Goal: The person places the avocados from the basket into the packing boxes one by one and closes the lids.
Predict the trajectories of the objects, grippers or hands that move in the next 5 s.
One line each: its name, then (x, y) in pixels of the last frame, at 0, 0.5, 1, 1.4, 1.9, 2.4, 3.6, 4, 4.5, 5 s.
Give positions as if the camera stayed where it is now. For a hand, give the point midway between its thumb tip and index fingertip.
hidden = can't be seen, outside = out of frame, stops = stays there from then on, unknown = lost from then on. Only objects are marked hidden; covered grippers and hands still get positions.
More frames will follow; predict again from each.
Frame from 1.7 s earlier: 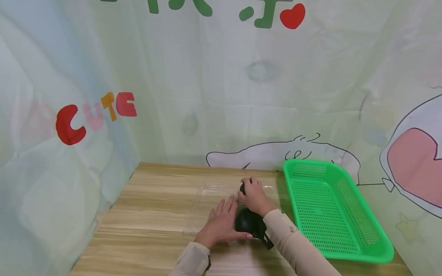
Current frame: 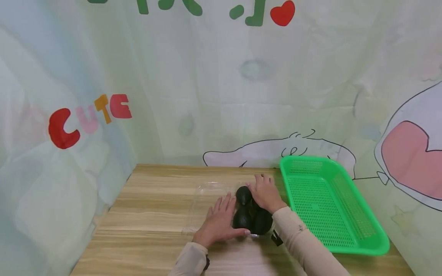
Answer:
clear plastic clamshell box: (232, 208) (232, 208) (232, 208) (233, 209) (232, 209) (235, 206) (245, 212) stops
left hand: (234, 211) (229, 211) (214, 216) (205, 233) (198, 227) (206, 212) (236, 225) stops
right hand: (243, 178) (251, 180) (252, 181) (251, 180) (251, 181) (250, 179) (252, 187) (251, 188) (254, 189) (257, 221)

